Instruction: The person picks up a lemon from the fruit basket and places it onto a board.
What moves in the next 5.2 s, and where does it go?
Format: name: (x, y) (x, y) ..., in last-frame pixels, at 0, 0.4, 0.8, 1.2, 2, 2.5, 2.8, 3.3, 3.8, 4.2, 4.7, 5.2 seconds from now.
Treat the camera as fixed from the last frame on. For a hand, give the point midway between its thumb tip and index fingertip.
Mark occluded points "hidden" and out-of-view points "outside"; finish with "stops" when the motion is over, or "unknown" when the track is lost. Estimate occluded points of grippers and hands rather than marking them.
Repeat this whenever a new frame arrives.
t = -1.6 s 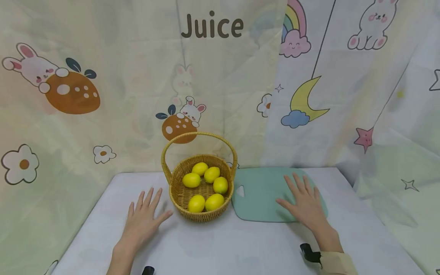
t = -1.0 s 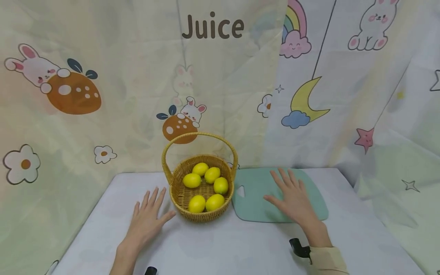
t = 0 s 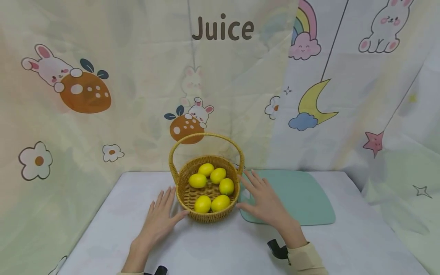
yellow lemon: (221, 203) (221, 203) (221, 203) (221, 203) (217, 203) (216, 202) (219, 194) (235, 187) (247, 184) (254, 178) stops
right hand: (239, 192) (228, 194) (221, 198) (216, 200) (215, 204) (215, 204) (216, 198) (232, 189) (245, 187) (251, 179) (253, 178) (257, 179)

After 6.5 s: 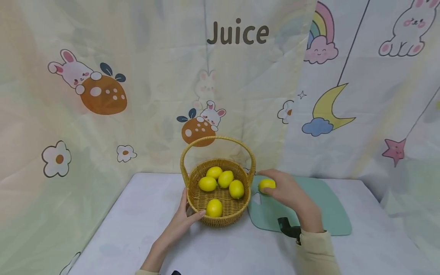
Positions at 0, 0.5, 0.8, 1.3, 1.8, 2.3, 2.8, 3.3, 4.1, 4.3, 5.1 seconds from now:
yellow lemon: (236, 189) (236, 189) (236, 189) (234, 188) (232, 190) (230, 192) (228, 192) (228, 195) (231, 198) (236, 195) (268, 195)
right hand: (261, 183) (241, 191) (234, 186) (228, 187) (227, 192) (232, 194) (231, 193) (229, 196) (231, 201) (235, 197) (269, 197)

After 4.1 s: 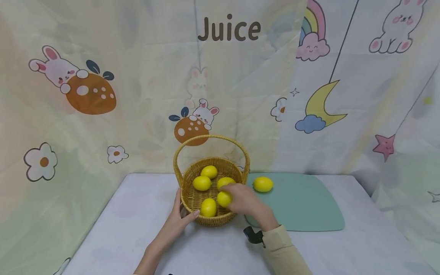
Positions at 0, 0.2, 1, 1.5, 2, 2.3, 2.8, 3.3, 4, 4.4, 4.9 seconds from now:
yellow lemon: (225, 198) (230, 194) (262, 194) (264, 198) (266, 198) (270, 199) stops
yellow lemon: (208, 208) (208, 208) (208, 208) (208, 208) (208, 208) (208, 208) (208, 208) (208, 210) (208, 209) (211, 205) (233, 193)
right hand: (226, 200) (230, 196) (264, 195) (266, 199) (267, 195) (262, 192) (221, 202) (208, 210) (209, 211) (212, 206) (233, 195)

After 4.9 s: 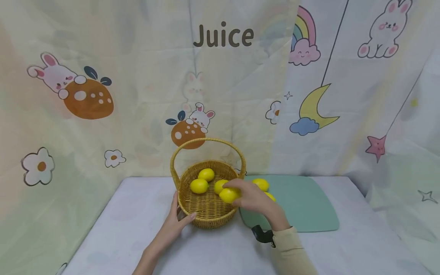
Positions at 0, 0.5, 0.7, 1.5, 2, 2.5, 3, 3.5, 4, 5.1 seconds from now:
yellow lemon: (230, 195) (253, 184) (262, 182) (277, 188) stops
yellow lemon: (221, 186) (221, 186) (221, 186) (221, 186) (221, 186) (221, 186) (221, 186) (220, 187) (221, 193) (222, 197)
right hand: (230, 197) (252, 186) (263, 183) (281, 188) (281, 187) (267, 183) (232, 192) (221, 193) (222, 192) (225, 196)

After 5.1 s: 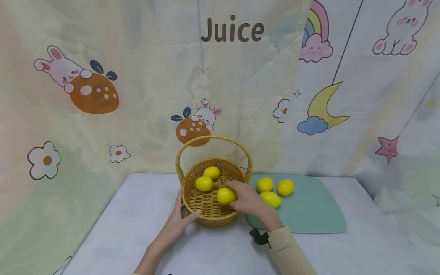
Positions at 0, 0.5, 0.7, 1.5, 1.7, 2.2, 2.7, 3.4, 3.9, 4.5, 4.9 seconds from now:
yellow lemon: (227, 196) (247, 192) (256, 196) (271, 218) (270, 218) (275, 221) stops
yellow lemon: (203, 183) (203, 183) (203, 183) (203, 183) (203, 183) (203, 183) (203, 183) (203, 183) (203, 183) (200, 186) (199, 194)
right hand: (229, 194) (247, 194) (257, 197) (274, 220) (273, 220) (274, 214) (246, 201) (218, 182) (206, 180) (199, 190) (199, 192)

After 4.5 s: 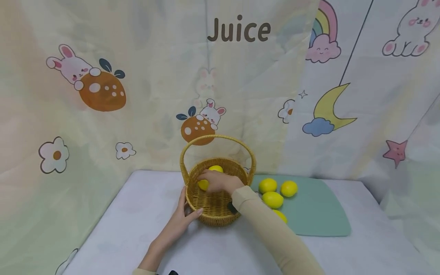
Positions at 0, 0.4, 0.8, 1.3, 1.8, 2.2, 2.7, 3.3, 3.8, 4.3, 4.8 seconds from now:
yellow lemon: (203, 184) (202, 192) (202, 200) (211, 198) (231, 197) (257, 198) (285, 203) (296, 208) (298, 211) stops
right hand: (202, 188) (203, 191) (203, 202) (213, 200) (230, 198) (255, 200) (284, 202) (295, 208) (294, 210) (292, 206) (266, 193)

